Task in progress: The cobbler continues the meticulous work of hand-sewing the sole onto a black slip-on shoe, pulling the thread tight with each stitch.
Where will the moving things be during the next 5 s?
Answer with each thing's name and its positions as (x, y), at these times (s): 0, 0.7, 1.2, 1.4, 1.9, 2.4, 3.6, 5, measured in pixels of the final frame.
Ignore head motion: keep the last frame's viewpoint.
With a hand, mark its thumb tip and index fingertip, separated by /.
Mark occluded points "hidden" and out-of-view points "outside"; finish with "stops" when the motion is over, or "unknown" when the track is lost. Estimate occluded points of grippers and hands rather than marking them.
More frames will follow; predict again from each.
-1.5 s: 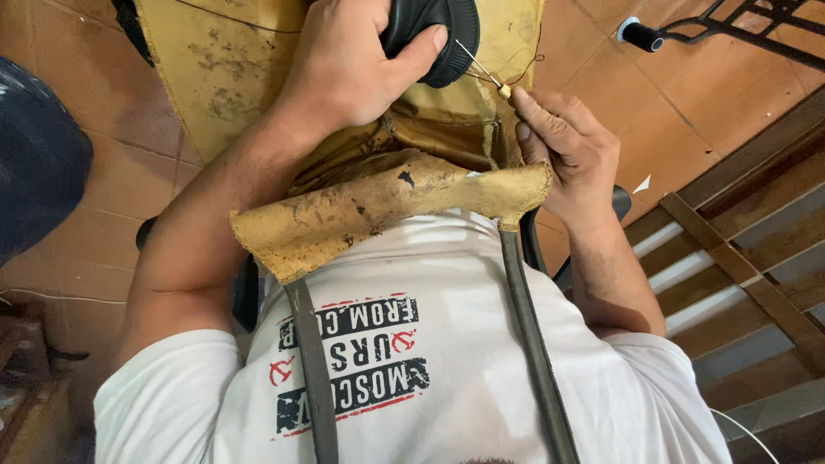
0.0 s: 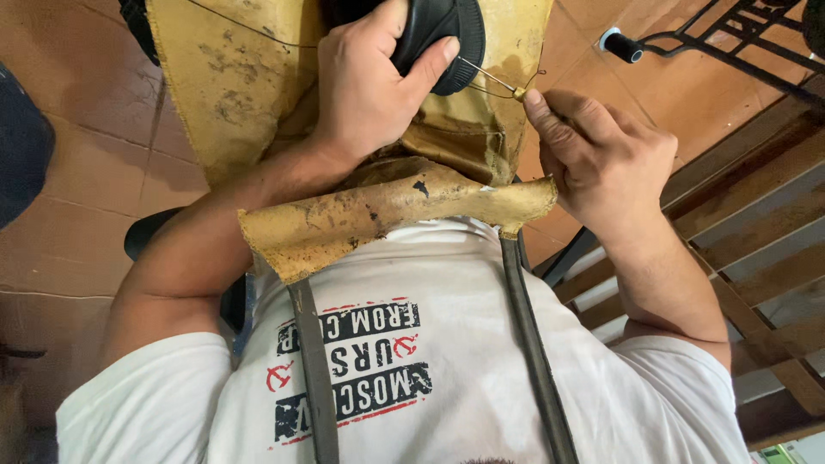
black slip-on shoe: (432, 23) (438, 18) (473, 9) outside outside outside outside (468, 10)
stitching awl: (520, 94) (500, 80) (535, 65) (544, 79) (534, 95) (532, 101) (520, 106) (531, 74)
dark sewing thread: (492, 93) (492, 93) (492, 93) (476, 69) outside (265, 72) (266, 70) (252, 41)
left hand: (451, 47)/(404, 53) (457, 39)/(408, 63) (480, 41)/(435, 45) (456, 86)/(456, 61) outside (427, 69)/(436, 66) (408, 68)/(410, 64) (438, 80)/(429, 77)
right hand: (549, 110)/(524, 100) (523, 103)/(505, 81) (566, 91)/(549, 75) (575, 107)/(558, 87) (558, 125)/(547, 109) (558, 133)/(542, 111) (545, 145)/(525, 117) (538, 77)/(547, 76)

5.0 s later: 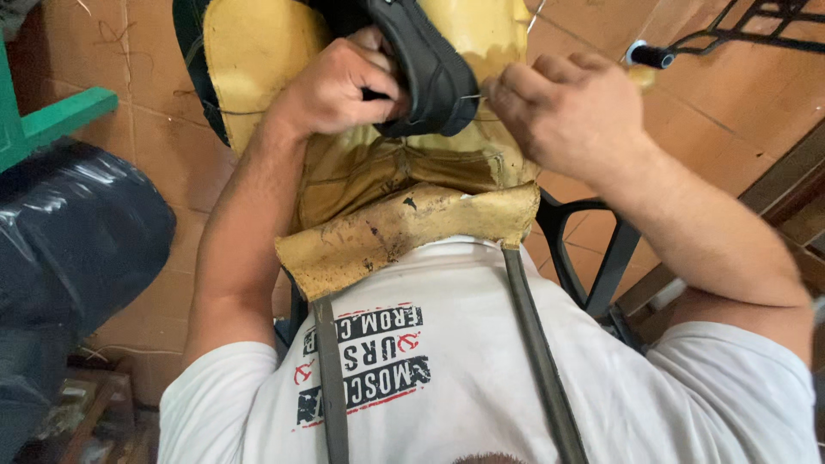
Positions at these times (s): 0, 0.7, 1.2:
stitching awl: (487, 94) (600, 116) (538, 90)
dark sewing thread: (245, 111) (535, 98) (496, 87)
left hand: (411, 115)/(406, 115) (410, 73)/(413, 72) (408, 55)/(408, 58)
right hand: (494, 95)/(502, 93) (564, 138)/(569, 145) (512, 68)/(503, 56)

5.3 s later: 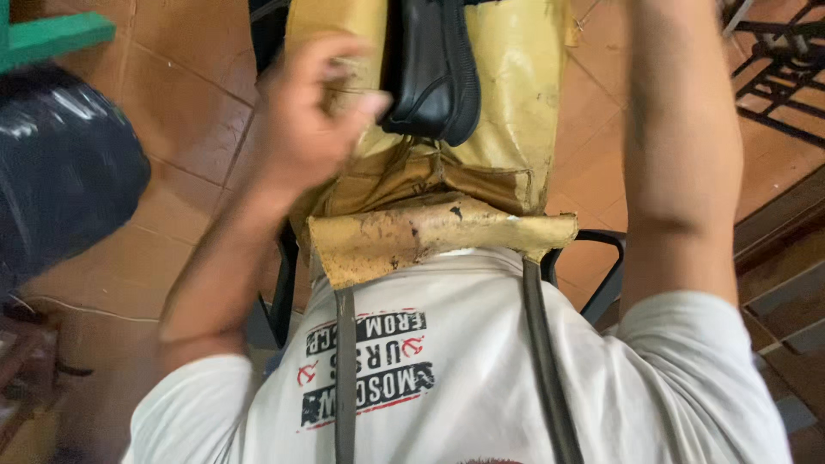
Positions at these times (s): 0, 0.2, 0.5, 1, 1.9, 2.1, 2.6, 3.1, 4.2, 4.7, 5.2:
black slip-on shoe: (432, 64) (394, 66) (402, 65) (404, 84) (404, 79) (408, 76) (407, 71) (405, 76) (424, 86) stops
stitching awl: hidden hidden (540, 132) (476, 136) (488, 132) (492, 127) (490, 123) (465, 125) (489, 108) (481, 113) (483, 115)
dark sewing thread: hidden (439, 70) (439, 70) (439, 70) (439, 70) (439, 70) (439, 70) (439, 70) (488, 72) (493, 75) (496, 75)
left hand: (358, 89)/(349, 52) (413, 96)/(392, 76) (414, 87)/(402, 84) (413, 99)/(378, 119) (412, 97)/(392, 114) (418, 94)/(390, 116) (422, 94)/(396, 119) (423, 102)/(397, 129) (378, 83)/(382, 81) (403, 113)/(407, 113) (402, 110)/(404, 108)

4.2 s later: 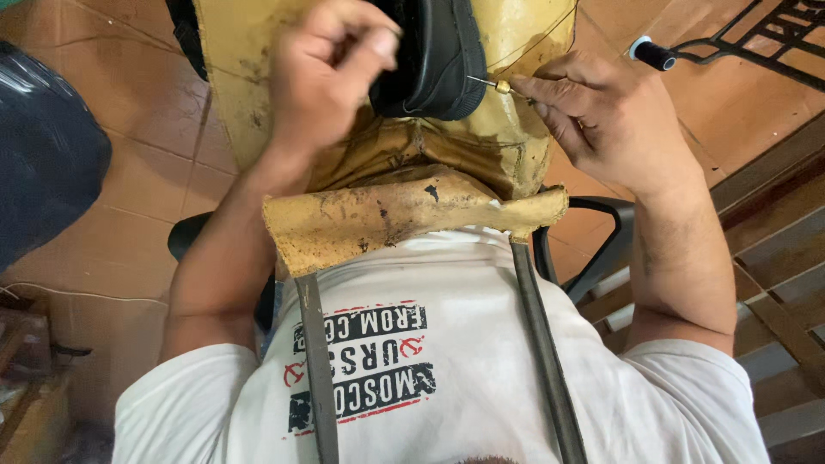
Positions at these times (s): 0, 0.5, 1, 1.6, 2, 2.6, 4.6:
stitching awl: (504, 86) (493, 91) (495, 93) (492, 91) (476, 95) (592, 139) hidden
dark sewing thread: (528, 49) (524, 51) (526, 50) (526, 49) (538, 44) (519, 77) (537, 18)
left hand: (382, 41)/(387, 39) (405, 80)/(409, 80) (403, 76)/(407, 74) (387, 81)/(391, 91) (365, 92)/(354, 111) (395, 103)/(374, 109) (395, 31)/(388, 41)
right hand: (544, 102)/(518, 87) (538, 107)/(509, 90) (536, 110)/(511, 91) (533, 114)/(508, 89) (480, 119)/(487, 86) (584, 142)/(606, 157) (435, 123)/(465, 17)

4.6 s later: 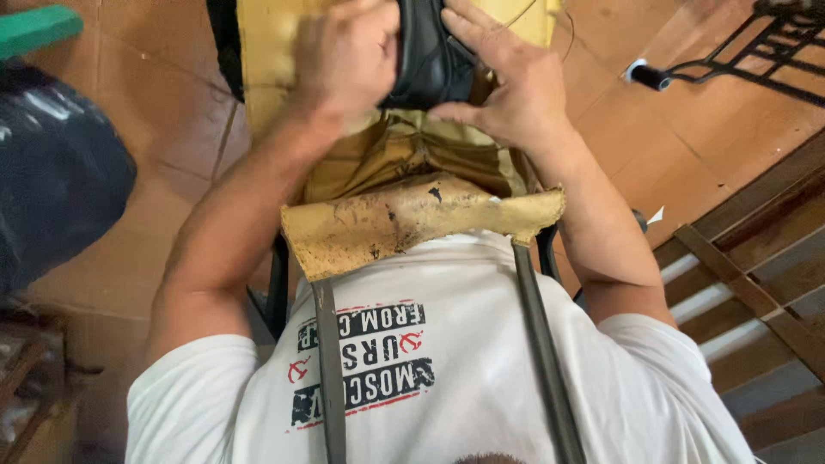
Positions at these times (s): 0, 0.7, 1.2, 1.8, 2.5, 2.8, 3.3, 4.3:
black slip-on shoe: (425, 52) (402, 48) (402, 48) (402, 48) (402, 48) (398, 43) (403, 48) (415, 49)
stitching awl: hidden (515, 74) (587, 101) (577, 72) (537, 117) (481, 92) (481, 95) (482, 100)
dark sewing thread: (518, 18) (318, 5) (496, 84) (484, 72) (502, 43) stops
left hand: (386, 40)/(380, 50) outside unknown
right hand: (428, 123)/(448, 21) (450, 100)/(480, 23) (560, 105)/(547, 140) (548, 66)/(540, 106) (525, 153)/(531, 98) (509, 120)/(493, 96) (511, 122)/(493, 96) (522, 136)/(494, 107)

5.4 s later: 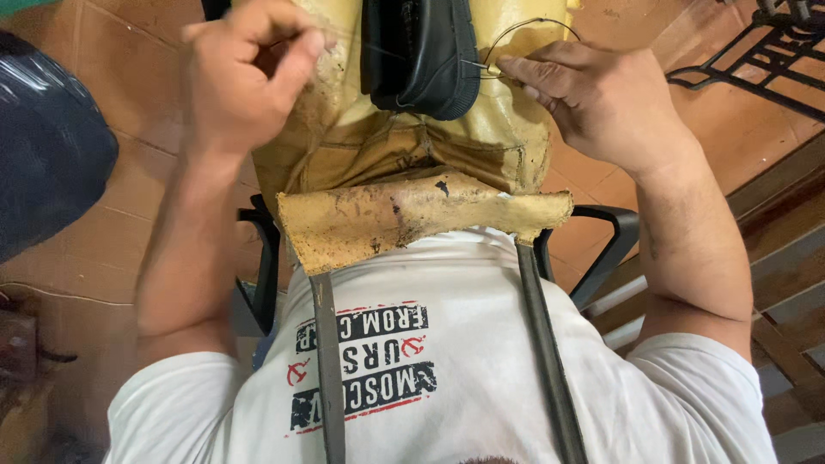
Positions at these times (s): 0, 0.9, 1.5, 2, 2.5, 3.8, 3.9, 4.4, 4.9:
black slip-on shoe: (423, 54) (425, 63) (426, 65) (419, 61) (435, 72) (420, 74) (421, 73) (413, 65) (405, 66)
stitching awl: (494, 70) (480, 86) (479, 88) (471, 85) (514, 128) (603, 92) (615, 87) (486, 92) (486, 105)
dark sewing thread: (528, 22) (520, 31) (521, 32) (521, 18) (523, 81) (264, 96) (494, 77) (400, 64) (326, 54)
left hand: (320, 35)/(321, 43) (400, 81)/(399, 74) (393, 80)/(395, 81) (378, 86)/(364, 99) (425, 106)/(421, 103) (385, 77)/(373, 91) (385, 80)/(370, 88) (347, 59)/(335, 84) outside/(121, 47)
right hand: (538, 88)/(505, 67) (525, 107)/(491, 81) (525, 110)/(491, 85) (474, 101)/(490, 88) (527, 141)/(528, 135) (478, 124)/(478, 89) (595, 88)/(561, 91) (422, 139)/(448, 37) (436, 128)/(455, 66)

